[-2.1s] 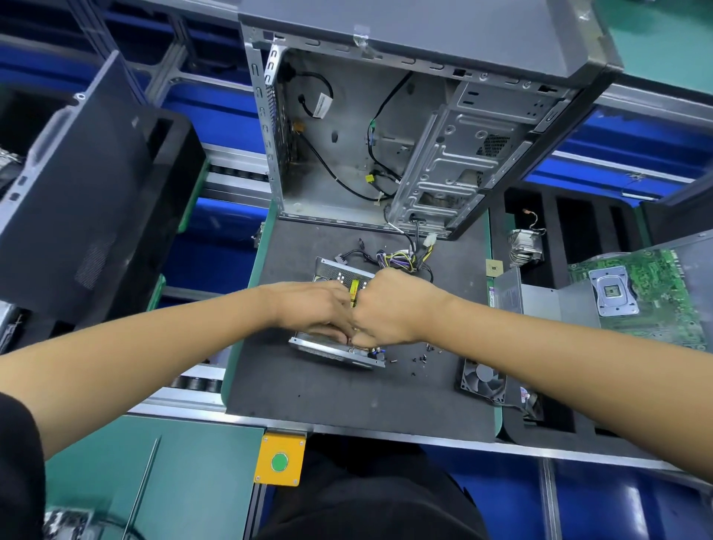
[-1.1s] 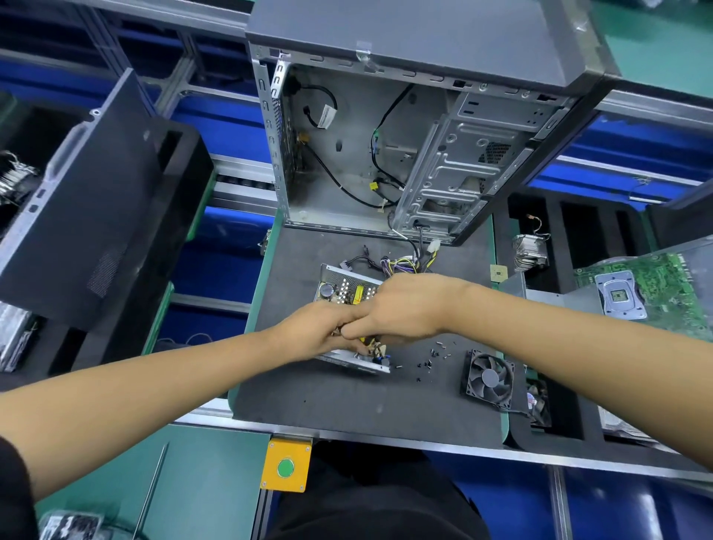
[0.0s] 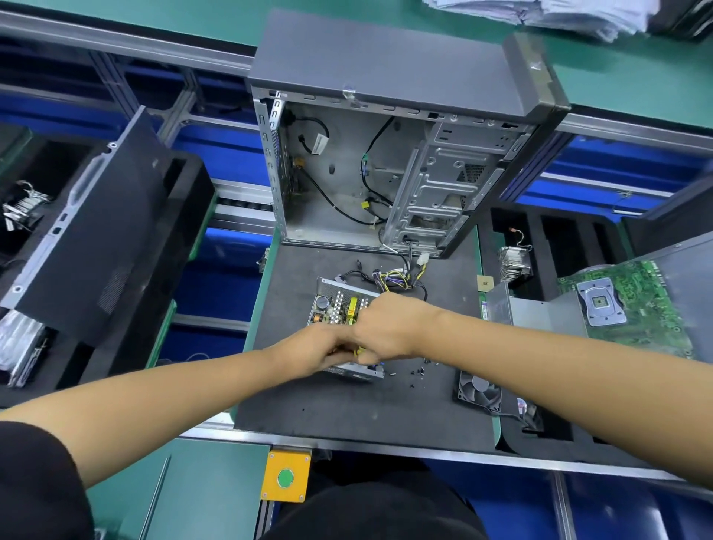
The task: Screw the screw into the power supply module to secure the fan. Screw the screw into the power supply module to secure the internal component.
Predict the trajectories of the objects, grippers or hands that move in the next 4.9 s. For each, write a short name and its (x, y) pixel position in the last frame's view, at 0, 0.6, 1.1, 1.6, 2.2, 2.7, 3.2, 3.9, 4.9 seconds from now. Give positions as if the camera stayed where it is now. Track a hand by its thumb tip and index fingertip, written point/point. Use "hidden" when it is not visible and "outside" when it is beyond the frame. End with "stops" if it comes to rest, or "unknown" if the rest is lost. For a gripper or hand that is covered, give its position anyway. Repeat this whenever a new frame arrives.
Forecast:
yellow and black screwdriver: (359, 351) (360, 347) (365, 341) (428, 317) (471, 285) (476, 286) (472, 289) (473, 287) (416, 263)
left hand: (361, 351)/(366, 345) (358, 356)/(363, 343) (364, 379)/(364, 347) (379, 349)/(369, 349) (424, 362)/(426, 347) (429, 354)/(424, 346) (415, 356)/(418, 347) (418, 357)/(416, 349) (380, 310)/(371, 305)
right hand: (355, 348)/(356, 332) (355, 344)/(350, 332) (365, 334)/(364, 324) (439, 291)/(445, 297) (493, 274)/(492, 276) (495, 277)/(495, 279) (491, 276)/(490, 277) (492, 271)/(493, 274) (434, 240)/(435, 244)

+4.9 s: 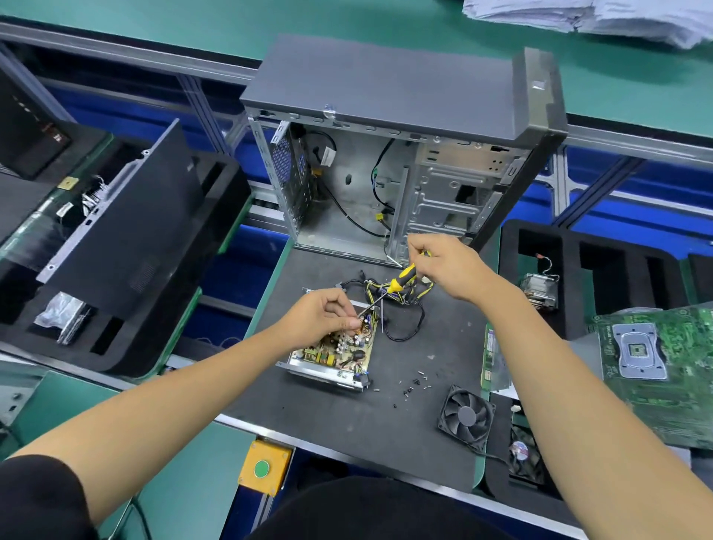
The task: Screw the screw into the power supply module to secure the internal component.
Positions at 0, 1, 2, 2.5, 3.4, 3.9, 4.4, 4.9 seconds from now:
yellow and black screwdriver: (398, 283) (379, 282) (412, 304) (407, 319) (376, 333) (371, 337) (368, 339) (365, 340)
left hand: (361, 324)/(353, 319) (349, 320)/(345, 321) (367, 355)/(370, 352) (356, 376)/(358, 375) (364, 357)/(360, 356) stops
right hand: (419, 261)/(420, 265) (402, 260)/(402, 265) (428, 279)/(430, 281) (421, 294)/(425, 297) (387, 315)/(393, 316) (380, 317)/(382, 320) (377, 321)/(379, 321) (373, 320)/(370, 320)

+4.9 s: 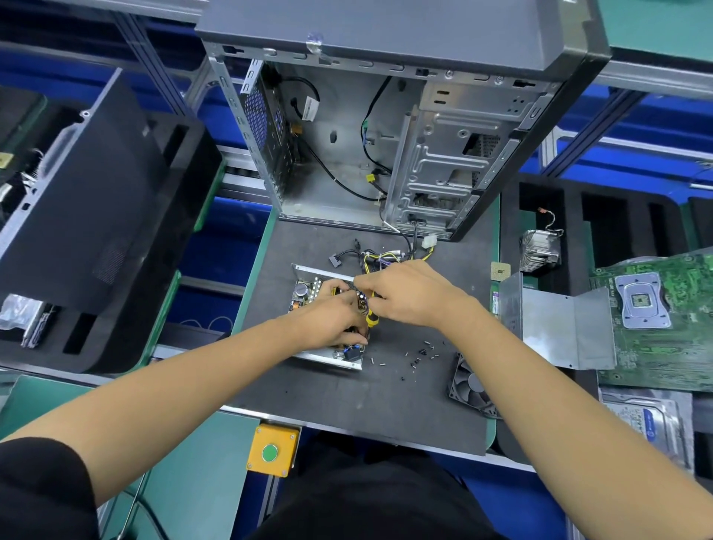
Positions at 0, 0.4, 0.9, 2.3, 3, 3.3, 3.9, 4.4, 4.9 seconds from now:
yellow and black screwdriver: (371, 316) (369, 320) (365, 321) (362, 325) (360, 338) (359, 336) (361, 334) (359, 337) (366, 340)
left hand: (369, 336)/(365, 331) (366, 337)/(360, 333) (363, 337)/(354, 333) (366, 346)/(355, 327) (352, 313)/(356, 292) (365, 348)/(361, 330) (367, 347)/(366, 324) (365, 360)/(351, 329) (372, 352)/(368, 338)
right hand: (378, 294)/(375, 295) (372, 296)/(370, 298) (369, 310)/(358, 299) (359, 324)/(370, 313) (352, 339)/(362, 316) (365, 316)/(358, 316) (369, 324)/(345, 320) (358, 340)/(363, 323) (366, 345)/(372, 322)

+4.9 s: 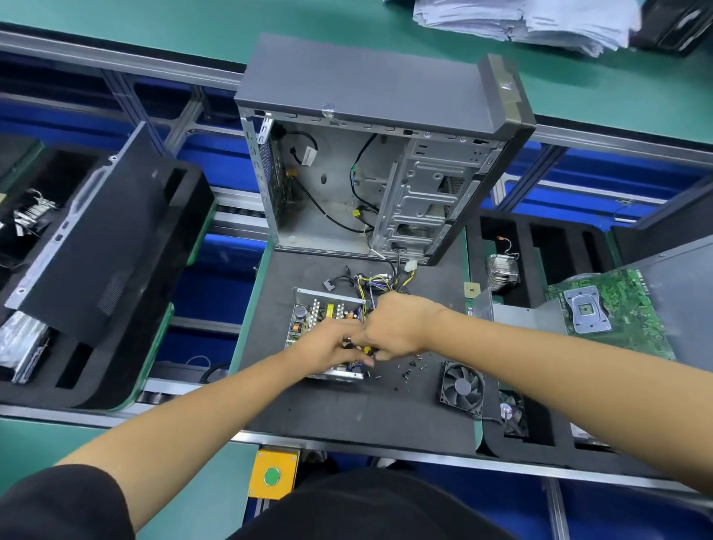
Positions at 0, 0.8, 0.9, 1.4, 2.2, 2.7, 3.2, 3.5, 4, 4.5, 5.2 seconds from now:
yellow and black screwdriver: (367, 350) (362, 345) (360, 344) (401, 339) (454, 335) (395, 281) (312, 282) (288, 294) (278, 321) (276, 325) (274, 336)
small metal screw: hidden hidden hidden hidden hidden (344, 315) (289, 323) (281, 334) hidden hidden hidden
left hand: (372, 361)/(367, 349) (370, 360)/(366, 347) (366, 356)/(361, 349) (386, 372)/(379, 353) (404, 383)/(398, 371) (341, 319)/(340, 317) (284, 322)/(289, 321) (278, 336)/(279, 332) (285, 354)/(280, 351) (286, 356)/(280, 346) (291, 357)/(278, 347)
right hand: (368, 353)/(370, 334) (360, 342)/(377, 332) (363, 340)/(381, 340) (401, 326)/(400, 319) (457, 320)/(462, 316) (411, 263)/(410, 262) (326, 265)/(328, 260) (299, 279)/(301, 274) (284, 307)/(288, 303) (283, 309)/(287, 306) (278, 328)/(281, 325)

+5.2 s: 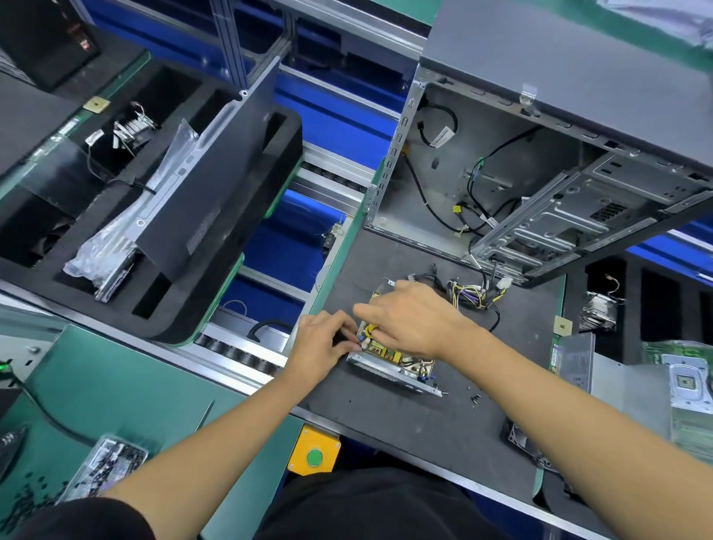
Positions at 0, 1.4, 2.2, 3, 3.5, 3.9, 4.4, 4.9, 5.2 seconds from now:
left hand: (362, 347)/(352, 333) (352, 344)/(349, 331) (355, 345)/(347, 326) (353, 341)/(361, 323) (360, 339)/(353, 340) (361, 338)/(359, 336) (373, 345)/(368, 329) (372, 340)/(368, 323) (375, 354)/(370, 322)
right hand: (376, 323)/(380, 321) (360, 321)/(358, 316) (366, 320)/(361, 317) (353, 323)/(352, 321) (362, 318)/(359, 308) (367, 328)/(363, 308) (361, 324)/(375, 308) (362, 331)/(362, 311) (368, 322)/(379, 308)

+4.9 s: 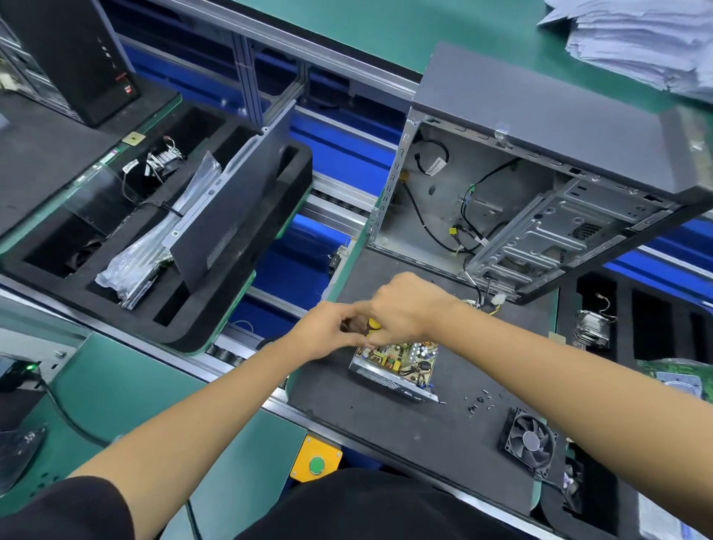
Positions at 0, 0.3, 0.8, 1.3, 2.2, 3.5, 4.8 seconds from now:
yellow and black screwdriver: (373, 324) (375, 328) (370, 332) (374, 329) (404, 318) (585, 391) (584, 354)
left hand: (373, 347)/(369, 331) (375, 358)/(370, 330) (378, 359)/(373, 335) (376, 355)/(377, 335) (405, 346)/(388, 332) (496, 394)/(491, 389) (498, 358)/(499, 355)
right hand: (363, 334)/(363, 318) (368, 328)/(379, 316) (362, 331)/(374, 319) (364, 335)/(368, 319) (400, 326)/(397, 314) (592, 387)/(602, 380) (599, 353)/(610, 348)

